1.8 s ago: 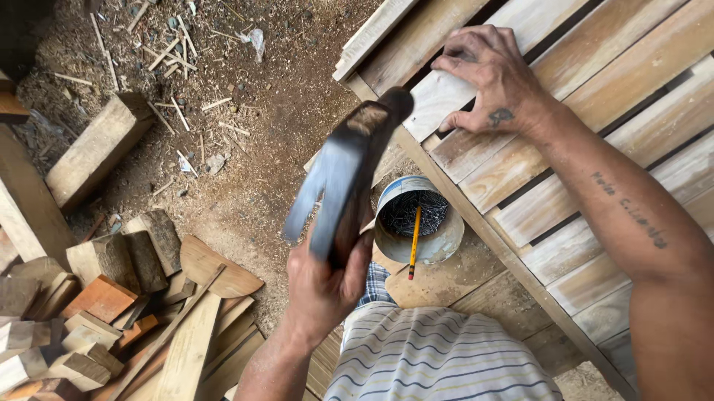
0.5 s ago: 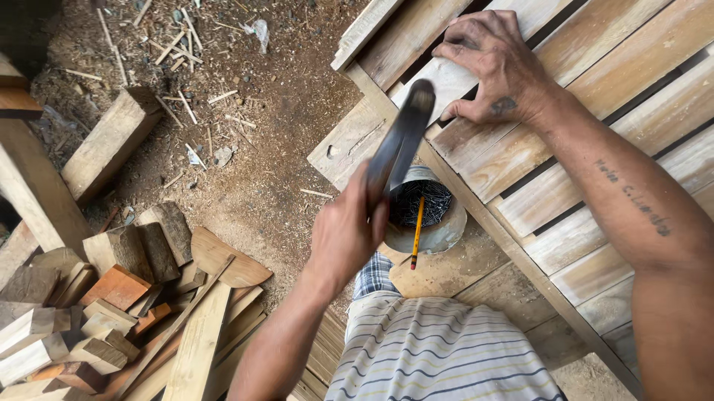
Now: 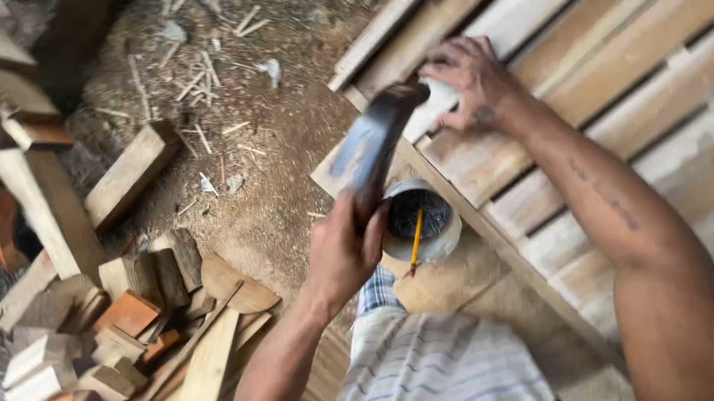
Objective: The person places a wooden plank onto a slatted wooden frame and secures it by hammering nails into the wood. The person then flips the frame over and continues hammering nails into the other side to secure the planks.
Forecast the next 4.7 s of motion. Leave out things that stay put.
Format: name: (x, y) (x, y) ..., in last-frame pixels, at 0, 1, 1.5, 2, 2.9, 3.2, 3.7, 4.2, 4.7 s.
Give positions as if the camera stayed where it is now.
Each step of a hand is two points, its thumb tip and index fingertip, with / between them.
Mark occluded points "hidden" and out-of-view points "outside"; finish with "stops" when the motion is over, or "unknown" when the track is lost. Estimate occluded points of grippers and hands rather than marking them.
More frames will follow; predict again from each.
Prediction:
claw hammer: (370, 156) (368, 174) (324, 297) (321, 295) (351, 287) (352, 261) (400, 210) (427, 206) (380, 224)
small steel nail: hidden hidden hidden (385, 227) (512, 228) (455, 159) (448, 160) (445, 161) (442, 162)
left hand: (380, 201)/(371, 180) (372, 224)/(360, 217) (340, 309)/(342, 311) (343, 312)/(343, 310) (384, 306)/(380, 310) (380, 291)/(376, 293) (413, 253)/(395, 241) (421, 243)/(410, 227) (394, 254)/(382, 256)
right hand: (437, 124)/(423, 65) (429, 126)/(416, 72) (394, 210)/(393, 206) (384, 222)/(390, 219) (504, 211)/(501, 202) (458, 144)/(454, 145) (442, 154)/(443, 152) (443, 145)/(440, 146) (471, 173)/(479, 161)

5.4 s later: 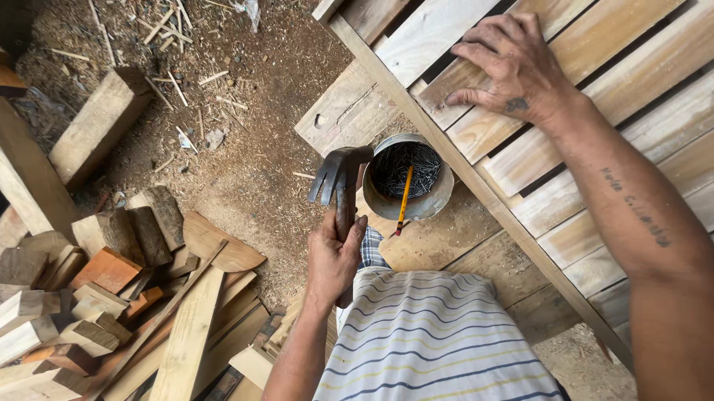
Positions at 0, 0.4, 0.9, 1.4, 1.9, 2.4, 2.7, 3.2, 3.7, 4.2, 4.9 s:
claw hammer: (344, 195) (333, 200) (336, 196) (332, 204) (333, 199) (340, 190) (340, 188) (372, 156) (382, 145) (380, 166) (407, 128)
gray-brown wooden plank: (466, 80) (457, 82) (466, 69) (468, 68) (469, 75) (464, 72) (463, 73) (464, 78) (480, 71) (477, 71) (473, 72)
golden-orange wooden plank: (586, 50) (586, 50) (504, 100) (510, 120) (543, 82) stops
left hand: (363, 220)/(354, 223) (354, 220)/(347, 226) (355, 223)/(350, 230) (352, 230)/(348, 236) (354, 226)/(349, 231) (359, 217)/(354, 222) (362, 213)/(355, 221) (383, 200)/(373, 191) (404, 186)/(396, 169) (402, 190)/(395, 170) (389, 180)/(381, 166)
right hand: (454, 116)/(461, 55) (487, 123)/(478, 57) (476, 133)/(498, 45) (484, 125)/(499, 70) (482, 123)/(483, 47) (477, 130)/(477, 48) (477, 132)/(477, 50) (469, 124)/(473, 46) (461, 113)/(462, 38) unknown

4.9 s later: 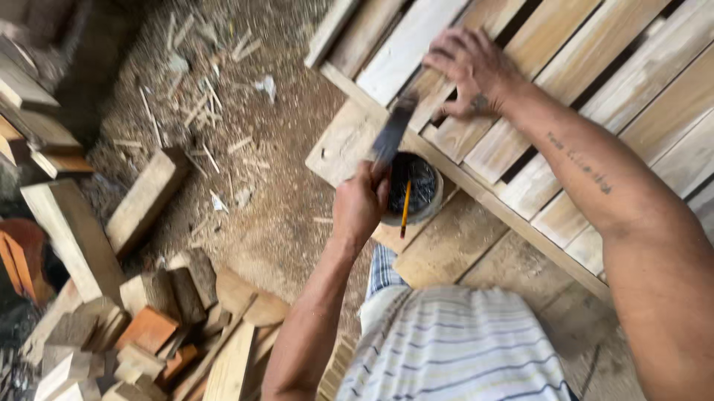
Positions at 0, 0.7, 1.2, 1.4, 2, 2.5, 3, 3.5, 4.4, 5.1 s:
claw hammer: (389, 139) (304, 241) (324, 241) (333, 243) (389, 201) (433, 179) (393, 190) (356, 213) (351, 216) (368, 197)
golden-orange wooden plank: (535, 47) (535, 47) (535, 47) (535, 47) (535, 47) (535, 47) (535, 47) (489, 93) (472, 117) (470, 120)
small steel nail: hidden hidden hidden (417, 180) (456, 140) (461, 148) (447, 147) stops
left hand: (381, 185)/(373, 174) (330, 263)/(332, 272) (347, 268)/(346, 278) (357, 266)/(353, 272) (403, 242)/(395, 245) (426, 222)/(411, 212) (401, 226)/(388, 226) (369, 245)/(363, 253) (368, 247)/(363, 259) (384, 236)/(378, 232)
right hand: (435, 113)/(419, 50) (381, 192)/(382, 193) (389, 196)/(391, 195) (424, 179)/(419, 173) (456, 139)/(458, 136) (456, 141)/(453, 142) (458, 156)/(459, 128) (446, 156)/(448, 147) (487, 149)/(482, 84) (484, 147)/(480, 84)

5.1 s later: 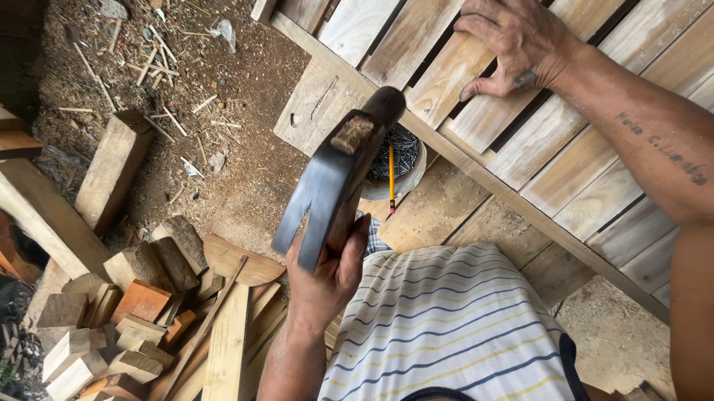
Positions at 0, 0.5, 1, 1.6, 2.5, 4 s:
claw hammer: (338, 178) (398, 172) (401, 140) (363, 203) (288, 232) (407, 188)
golden-orange wooden plank: (452, 72) (457, 62) (457, 59) (449, 68) (477, 50) (477, 50)
left hand: (358, 221)/(351, 217) (392, 215)/(382, 203) (399, 189)/(390, 176) (396, 185)/(389, 173) (331, 243)/(330, 243) (422, 234)/(410, 236)
right hand: (468, 103)/(463, 26) (462, 100)/(458, 25) (456, 88)/(446, 14) (457, 85)/(449, 8) (356, 164)/(357, 161) (473, 117)/(471, 117)

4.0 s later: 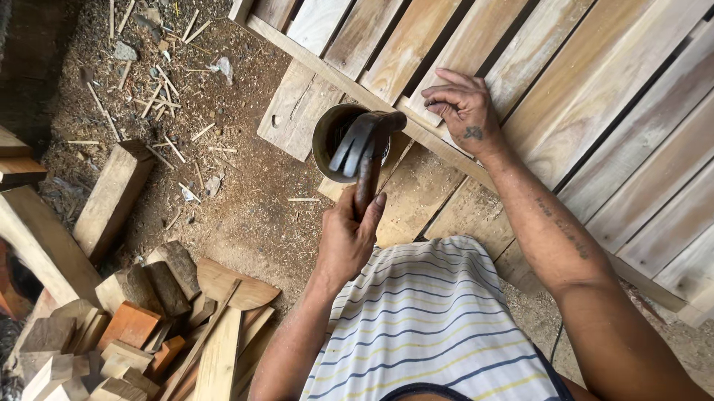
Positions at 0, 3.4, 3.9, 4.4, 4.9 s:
claw hammer: (366, 158) (395, 138) (363, 133) (282, 248) (246, 231)
pinkish-tan wooden plank: (474, 42) (444, 75) (444, 70) (439, 76) (452, 73)
left hand: (381, 199)/(373, 205) (386, 186)/(372, 181) (383, 179)/(371, 179) (370, 196)/(372, 196) (300, 235)/(302, 242)
right hand: (429, 106)/(427, 106) (480, 42)/(484, 48) (477, 38)/(481, 44) (474, 31)/(477, 38) (312, 142)/(323, 144)

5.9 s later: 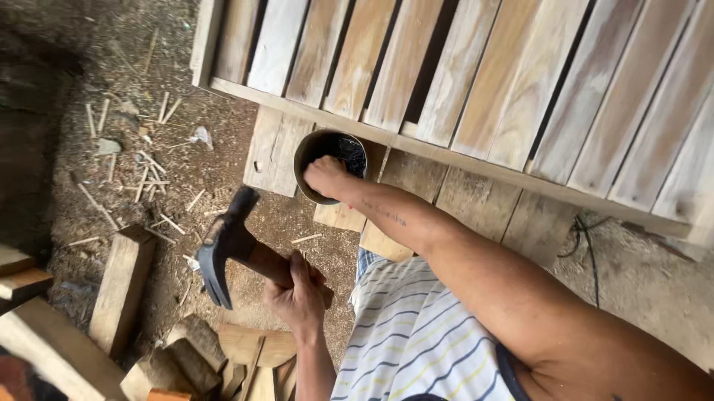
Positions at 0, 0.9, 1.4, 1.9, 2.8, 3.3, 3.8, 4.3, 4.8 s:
claw hammer: (248, 251) (396, 179) (422, 164) (387, 178) (363, 173) (369, 165) (368, 173) (370, 174) (388, 168)
pale whitish-gray wooden plank: (455, 69) (455, 69) (455, 69) (471, 61) (458, 64) (463, 61) (444, 94) stops
left hand: (290, 259)/(299, 268) (411, 225)/(383, 196) (426, 211)/(404, 169) (399, 218)/(374, 185) (384, 212)/(358, 186) (387, 208)/(362, 182) (388, 215)/(362, 189) (389, 215)/(362, 189) (405, 221)/(388, 200)
right hand: (317, 181)/(320, 183) (429, 136)/(427, 133) (437, 131)/(426, 135) (420, 138)/(421, 138) (421, 140)/(422, 141) (421, 143)/(421, 144) (449, 140)/(420, 82) stops

